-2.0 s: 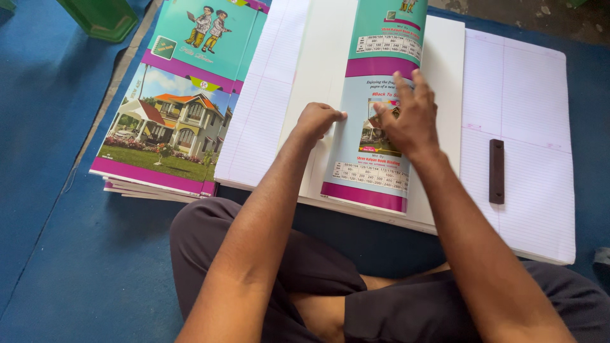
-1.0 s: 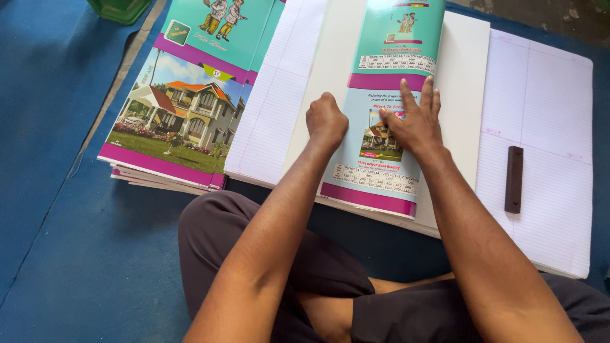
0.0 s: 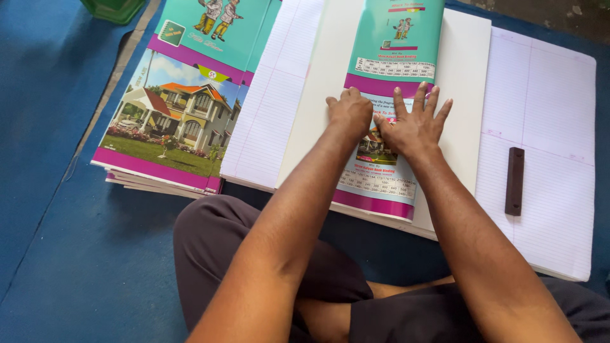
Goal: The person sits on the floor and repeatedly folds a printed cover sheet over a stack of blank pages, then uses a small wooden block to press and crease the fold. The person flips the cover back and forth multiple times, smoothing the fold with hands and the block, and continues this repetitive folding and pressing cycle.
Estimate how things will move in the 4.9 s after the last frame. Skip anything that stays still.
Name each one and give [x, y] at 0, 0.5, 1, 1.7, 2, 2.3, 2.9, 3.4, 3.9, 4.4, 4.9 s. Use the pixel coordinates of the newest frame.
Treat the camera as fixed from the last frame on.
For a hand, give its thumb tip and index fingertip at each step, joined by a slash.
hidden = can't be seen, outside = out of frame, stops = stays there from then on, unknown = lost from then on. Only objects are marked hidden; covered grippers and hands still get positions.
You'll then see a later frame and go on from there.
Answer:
dark wooden block: [514, 181] [514, 181] [514, 181] [514, 181] [515, 174] [461, 123] [421, 104] [427, 64] [438, 35] [442, 19] [439, 29]
printed cover sheet: [388, 90] [384, 94] [383, 94] [382, 95] [382, 95] [382, 96] [381, 97] [381, 105] [381, 113] stops
left hand: [368, 124]/[364, 111] [365, 123]/[365, 93] [360, 114]/[368, 95] [358, 112]/[367, 90] [357, 114]/[366, 91] [356, 113]/[367, 92] [358, 116]/[365, 99] [359, 123]/[365, 103] [356, 142]/[363, 111] [354, 146]/[361, 116] [351, 142]/[360, 112]
right hand: [372, 116]/[395, 86] [368, 119]/[390, 94] [377, 118]/[397, 94] [495, 183]/[518, 169] [502, 186]/[511, 173] [453, 146]/[453, 119] [425, 122]/[413, 116] [423, 82]/[421, 84] [430, 55]/[432, 54] [437, 51]/[436, 37] [437, 55]/[434, 44]

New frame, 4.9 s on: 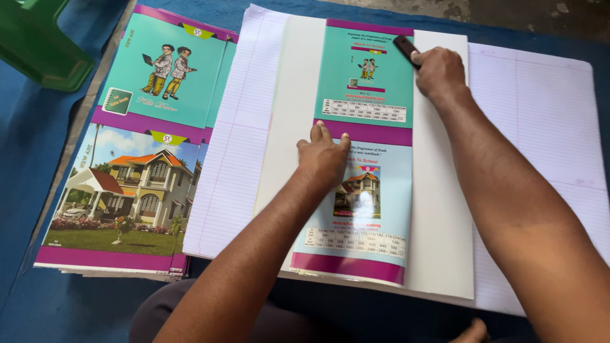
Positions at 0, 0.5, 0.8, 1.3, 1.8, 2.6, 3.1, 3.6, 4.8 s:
dark wooden block: [408, 50] [399, 93] [393, 116] [381, 170] [373, 211] [372, 249] [443, 183] [487, 186] [509, 204]
printed cover sheet: [363, 134] [362, 124] [360, 117] [360, 110] [359, 110] [354, 106] [351, 104] stops
left hand: [338, 166]/[344, 132] [330, 165]/[344, 123] [329, 163]/[341, 114] [330, 137]/[337, 109] [331, 151]/[334, 106] [333, 142]/[332, 121] [328, 138]/[329, 114] [320, 143]/[330, 119] [394, 176]/[365, 127]
right hand: [417, 65]/[412, 53] [410, 102]/[401, 94] [414, 126]/[397, 114] [399, 166]/[384, 159] [400, 207]/[378, 199] [390, 241]/[378, 228] [435, 187]/[438, 169] [470, 188]/[484, 172] [442, 144]/[403, 149]

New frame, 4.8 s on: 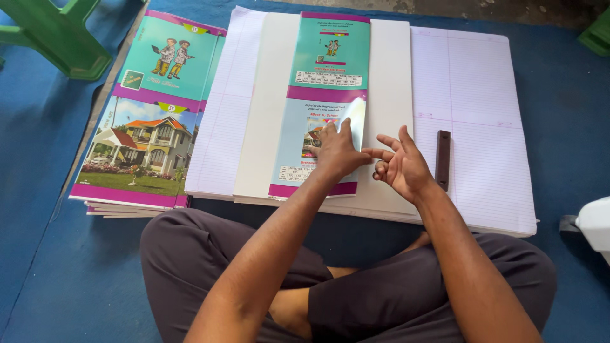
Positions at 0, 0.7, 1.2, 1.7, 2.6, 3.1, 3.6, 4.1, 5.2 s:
printed cover sheet: [326, 97] [308, 81] [264, 71] [226, 70] [167, 100] stops
printed cover sheet: [389, 100] [389, 100] [389, 100] [389, 100] [389, 100] [344, 109] [342, 107] [339, 101] [364, 108]
left hand: [370, 160]/[344, 119] [322, 124]/[326, 101] [244, 90]/[243, 64] [177, 97]/[174, 73] [109, 132]/[103, 110] [155, 123]/[149, 105] [242, 114]/[232, 101] [261, 111]/[261, 116] [294, 132]/[288, 122]
right hand: [407, 126]/[378, 137] [396, 162]/[423, 143] [398, 162]/[419, 157] [402, 162]/[423, 158] [411, 164]/[424, 160] [414, 165]/[442, 152] [422, 152]/[432, 139] [427, 145]/[431, 133] [443, 120]/[437, 112]

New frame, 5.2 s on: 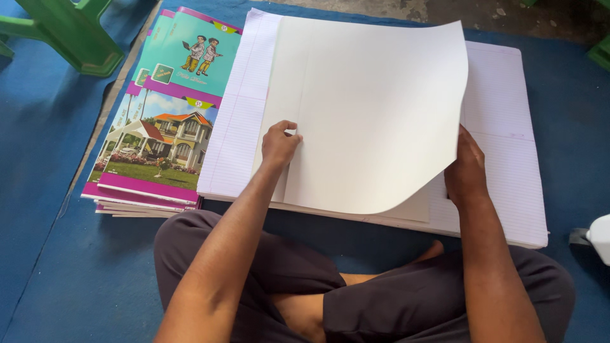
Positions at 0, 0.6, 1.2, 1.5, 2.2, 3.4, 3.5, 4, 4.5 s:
printed cover sheet: [374, 114] [385, 114] [374, 115] [368, 114] [380, 92] [360, 95] [360, 96] stops
left hand: [302, 135]/[295, 124] [302, 135]/[296, 125] [302, 137]/[298, 126] [306, 138]/[303, 127] [326, 134]/[328, 132] [332, 131]/[318, 115] [328, 132]/[312, 117] [316, 130]/[312, 124] [314, 131]/[312, 127]
right hand: [452, 129]/[445, 121] [454, 134]/[464, 118] [447, 134]/[451, 121] [424, 135]/[441, 118] [355, 153]/[370, 126] [373, 115]/[387, 88] [372, 116]/[385, 89] [369, 120]/[382, 92] [365, 122]/[378, 95]

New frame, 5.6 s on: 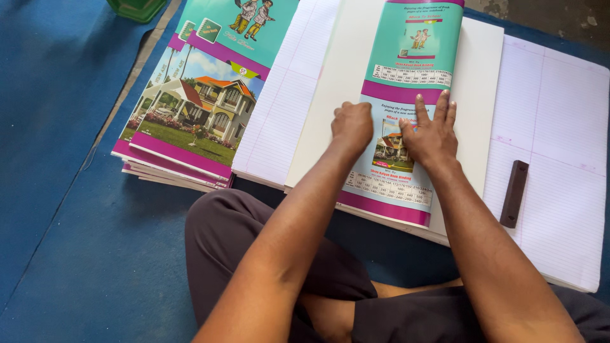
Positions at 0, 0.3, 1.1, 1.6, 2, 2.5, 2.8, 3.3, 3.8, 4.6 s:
dark wooden block: [514, 193] [514, 193] [514, 193] [514, 193] [514, 193] [510, 190] [523, 174] [467, 132] [443, 144] [456, 83]
printed cover sheet: [402, 95] [402, 99] [395, 102] [395, 100] [395, 100] [391, 98] [391, 98] [392, 99] [393, 100] [394, 105]
left hand: [363, 116]/[366, 112] [373, 124]/[374, 117] [371, 163]/[367, 111] [369, 163]/[383, 108] [369, 161]/[383, 107] [361, 159]/[377, 105] [362, 160]/[377, 106] [363, 161]/[378, 107] stops
right hand: [399, 119]/[418, 94] [395, 121]/[414, 97] [388, 126]/[412, 103] [414, 117]/[431, 95] [477, 145]/[491, 127] [482, 190]/[499, 197] [494, 176]/[513, 164] [435, 155]/[429, 138] [429, 166]/[417, 159] [431, 106]/[430, 107]

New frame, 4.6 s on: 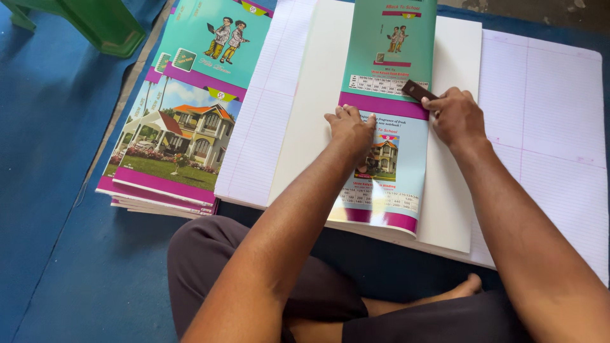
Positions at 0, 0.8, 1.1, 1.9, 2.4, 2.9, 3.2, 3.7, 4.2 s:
dark wooden block: [420, 94] [432, 40] [437, 21] [438, 6] [434, 40] [445, 79] [444, 108] [435, 153] [421, 195]
printed cover sheet: [384, 108] [385, 118] [385, 123] [386, 127] [384, 119] [383, 108] [383, 104] [383, 99] [382, 97]
left hand: [360, 171]/[373, 112] [360, 184]/[373, 123] [359, 185]/[371, 129] [359, 193]/[371, 132] [360, 182]/[371, 125] [360, 171]/[371, 112] [360, 167]/[371, 109] [359, 162]/[364, 104] [359, 160]/[360, 101]
right hand: [423, 105]/[422, 106] [432, 66]/[433, 70] [438, 56]/[436, 56] [450, 52]/[438, 37] [444, 80]/[432, 61] [437, 107]/[421, 88] [433, 124]/[413, 105] [423, 159]/[405, 144] [426, 196]/[402, 180]

